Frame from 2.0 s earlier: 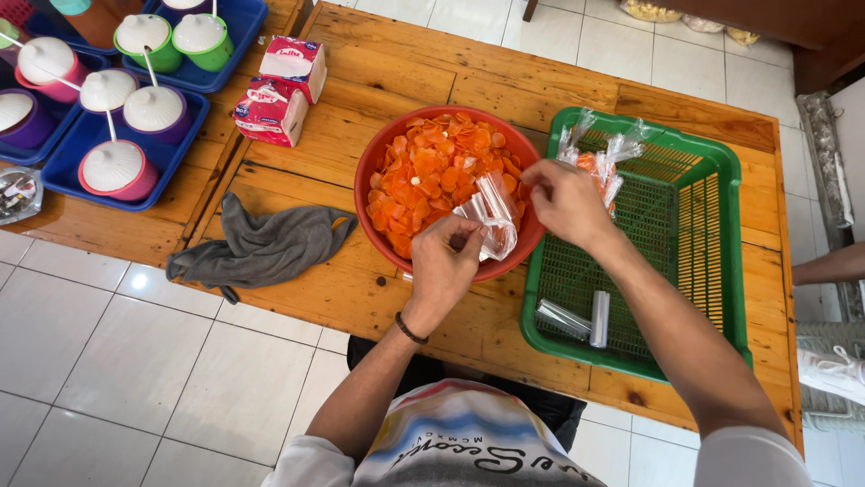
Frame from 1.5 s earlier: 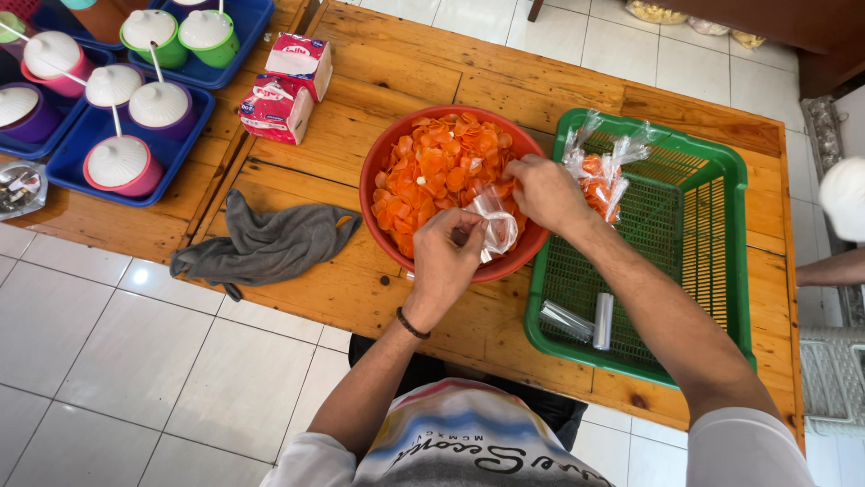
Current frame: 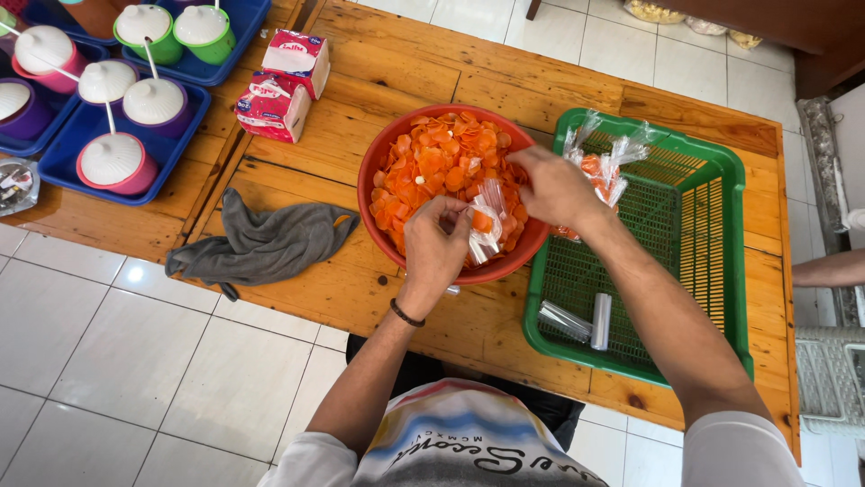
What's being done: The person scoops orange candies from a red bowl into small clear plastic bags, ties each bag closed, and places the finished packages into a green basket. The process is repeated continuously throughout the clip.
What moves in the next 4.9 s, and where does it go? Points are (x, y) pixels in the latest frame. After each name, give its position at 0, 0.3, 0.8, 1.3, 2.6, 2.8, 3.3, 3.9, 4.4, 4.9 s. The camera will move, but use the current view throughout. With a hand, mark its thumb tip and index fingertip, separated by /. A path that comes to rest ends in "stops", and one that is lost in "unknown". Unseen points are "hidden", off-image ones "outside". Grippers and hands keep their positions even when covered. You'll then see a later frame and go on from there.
pinch of orange candy slices: hidden hidden (504, 199) (477, 212) hidden hidden hidden hidden hidden hidden
right hand: (525, 192)/(507, 163) (502, 210)/(491, 191) (512, 200)/(496, 184) (489, 219)/(484, 196) (483, 220)/(473, 215) (495, 200)/(489, 192) (509, 211)/(501, 199) (483, 229)/(470, 214) (482, 226)/(484, 208) (505, 182)/(505, 179)

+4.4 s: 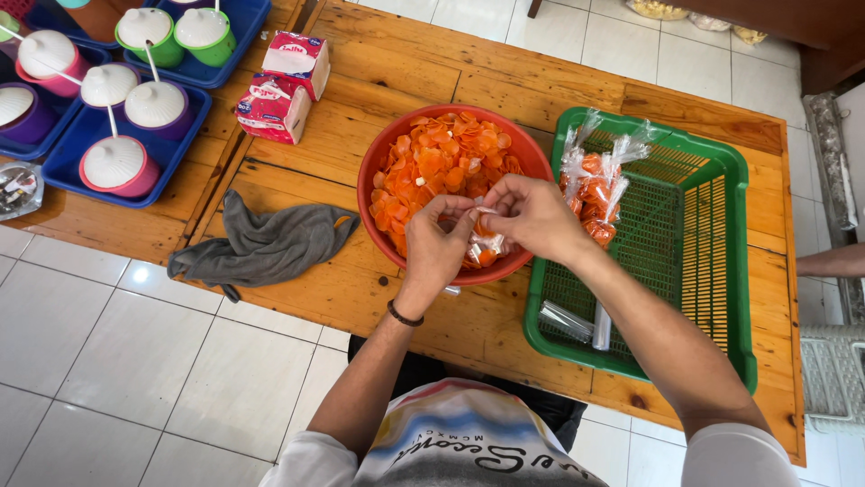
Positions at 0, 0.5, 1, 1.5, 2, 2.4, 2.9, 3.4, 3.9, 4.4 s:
small clear plastic bag for orange candies: (487, 238) (486, 235) (484, 236) (488, 235) (488, 241) (489, 238) (486, 235) (474, 237) (489, 223) (502, 218)
pinch of orange candy slices: hidden hidden hidden (516, 185) (496, 207) (498, 209) (500, 188) hidden hidden hidden
left hand: (471, 213)/(472, 205) (471, 215)/(470, 206) (470, 219)/(472, 206) (473, 212)/(473, 203) (471, 210)/(472, 200) (470, 207)/(473, 198) (463, 205)/(464, 196) (463, 199)/(462, 189) (510, 222)/(498, 208) (526, 229)/(524, 238)
right hand: (483, 226)/(484, 208) (505, 181)/(506, 178) (505, 227)/(492, 204) (514, 194)/(511, 170) (495, 212)/(488, 194) (494, 211)/(488, 195) (494, 194)/(490, 182) (479, 235)/(481, 221) (484, 203)/(488, 194) (499, 183)/(496, 185)

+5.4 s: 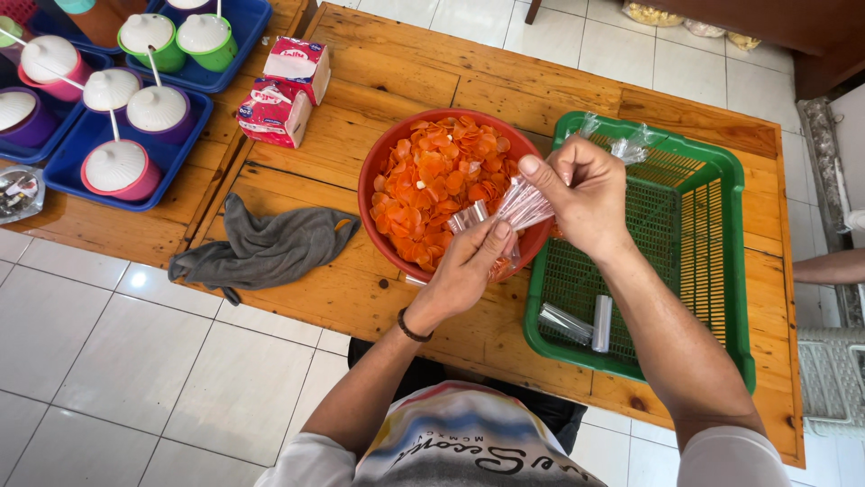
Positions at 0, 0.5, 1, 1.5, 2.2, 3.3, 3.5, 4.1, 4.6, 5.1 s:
small clear plastic bag for orange candies: (514, 222) (519, 226) (514, 256) (473, 199) (491, 201) (486, 210) (492, 215) (501, 253) (518, 234) (499, 213)
left hand: (506, 222)/(513, 255) (511, 232)/(508, 264) (521, 248)/(515, 248) (476, 204)/(477, 205) (494, 210)/(486, 210) (492, 212)/(489, 219) (496, 219)/(490, 223) (497, 247)/(501, 238) (499, 230)/(499, 222) (496, 213)/(492, 209)
right hand: (525, 161)/(563, 189) (517, 169)/(541, 180) (508, 181)/(513, 167) (515, 226)/(526, 173) (525, 202)/(519, 175) (517, 222)/(514, 196) (510, 224)/(510, 210) (513, 260)/(518, 273) (534, 212)/(524, 209) (492, 234)/(494, 238)

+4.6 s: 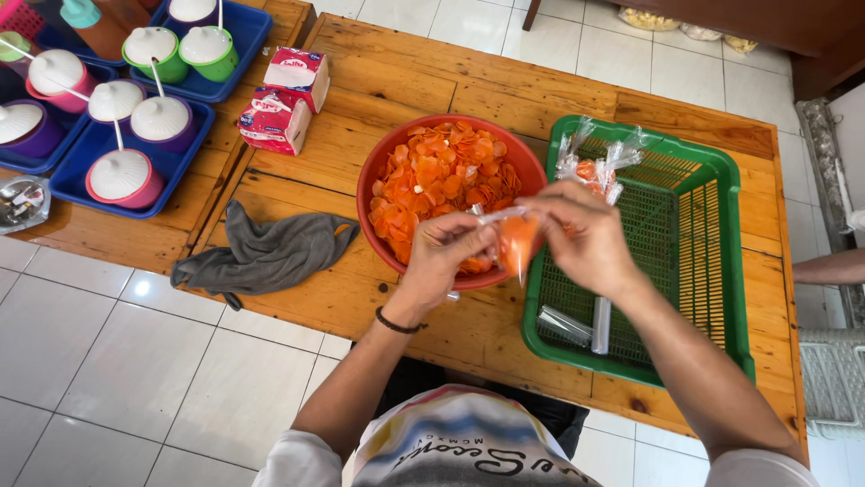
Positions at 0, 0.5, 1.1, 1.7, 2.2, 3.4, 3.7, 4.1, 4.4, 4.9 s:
small clear plastic bag for orange candies: (514, 235) (496, 211) (500, 244) (504, 252) (499, 253) (535, 264) (526, 229) (577, 187) stops
left hand: (495, 232)/(495, 224) (492, 215)/(488, 212) (502, 233)/(500, 232) (507, 235)/(504, 234) (495, 230)/(494, 222) (534, 248)/(530, 242) (510, 228)/(505, 220) (513, 233)/(510, 224) (514, 239)/(513, 232) (518, 244)/(518, 238)
right hand: (529, 213)/(519, 211) (488, 236)/(490, 240) (505, 222)/(507, 230) (509, 231)/(506, 228) (500, 234)/(492, 229) (547, 185)/(548, 196) (500, 261)/(503, 220) (567, 214)/(578, 194) (581, 232)/(591, 217) (580, 242)/(587, 230)

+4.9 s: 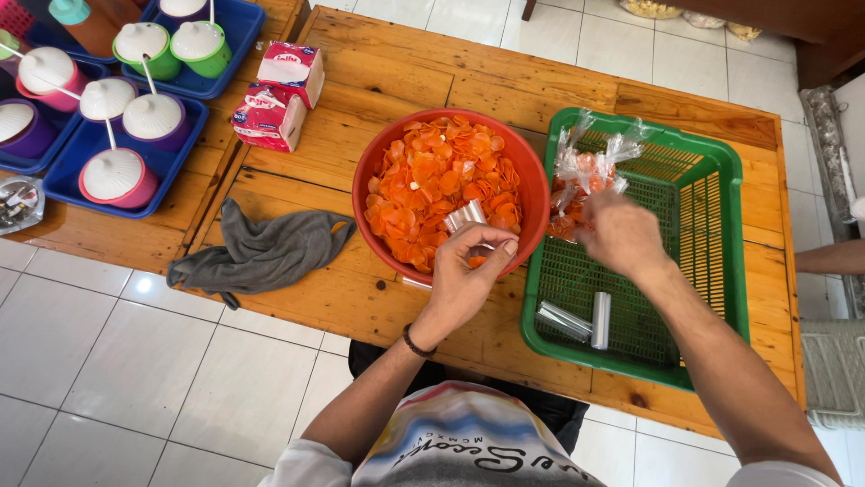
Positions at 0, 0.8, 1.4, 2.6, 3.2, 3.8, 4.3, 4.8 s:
small empty clear plastic bag: (565, 321) (543, 265) (526, 251) (488, 250) (505, 235) (512, 252) (508, 251) (500, 255)
left hand: (515, 243)/(516, 236) (543, 263)/(529, 222) (507, 231)/(502, 229) (494, 224)/(479, 223) (484, 223)/(475, 226) (507, 226)/(513, 236) (500, 222)/(503, 229) (514, 240)/(508, 207)
right hand: (580, 239)/(587, 226) (543, 249)/(547, 255) (549, 224)/(548, 234) (500, 272)/(496, 261) (491, 271)/(494, 237) (532, 230)/(523, 254) (527, 220)/(518, 239) (516, 234)/(509, 230)

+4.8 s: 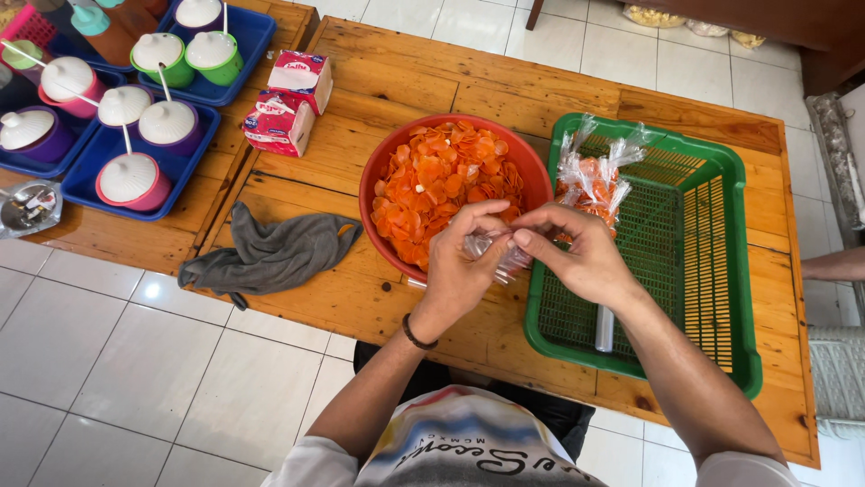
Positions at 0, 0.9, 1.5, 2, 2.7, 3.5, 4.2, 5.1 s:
small empty clear plastic bag: (503, 253) (504, 224) (510, 243) (518, 225) (506, 239) (506, 231) (460, 226) (466, 231)
left hand: (517, 238)/(510, 206) (521, 230)/(511, 228) (502, 227)/(501, 224) (516, 240)/(507, 225) (497, 231)/(496, 213) (494, 237)/(494, 230) (440, 216)/(442, 217) (460, 223)/(462, 221)
right hand: (518, 233)/(512, 229) (519, 229)/(518, 227) (524, 240)/(518, 246) (532, 227)/(527, 213) (526, 244)/(524, 238) (526, 225)/(523, 224) (482, 267)/(482, 262) (481, 235)/(467, 229)

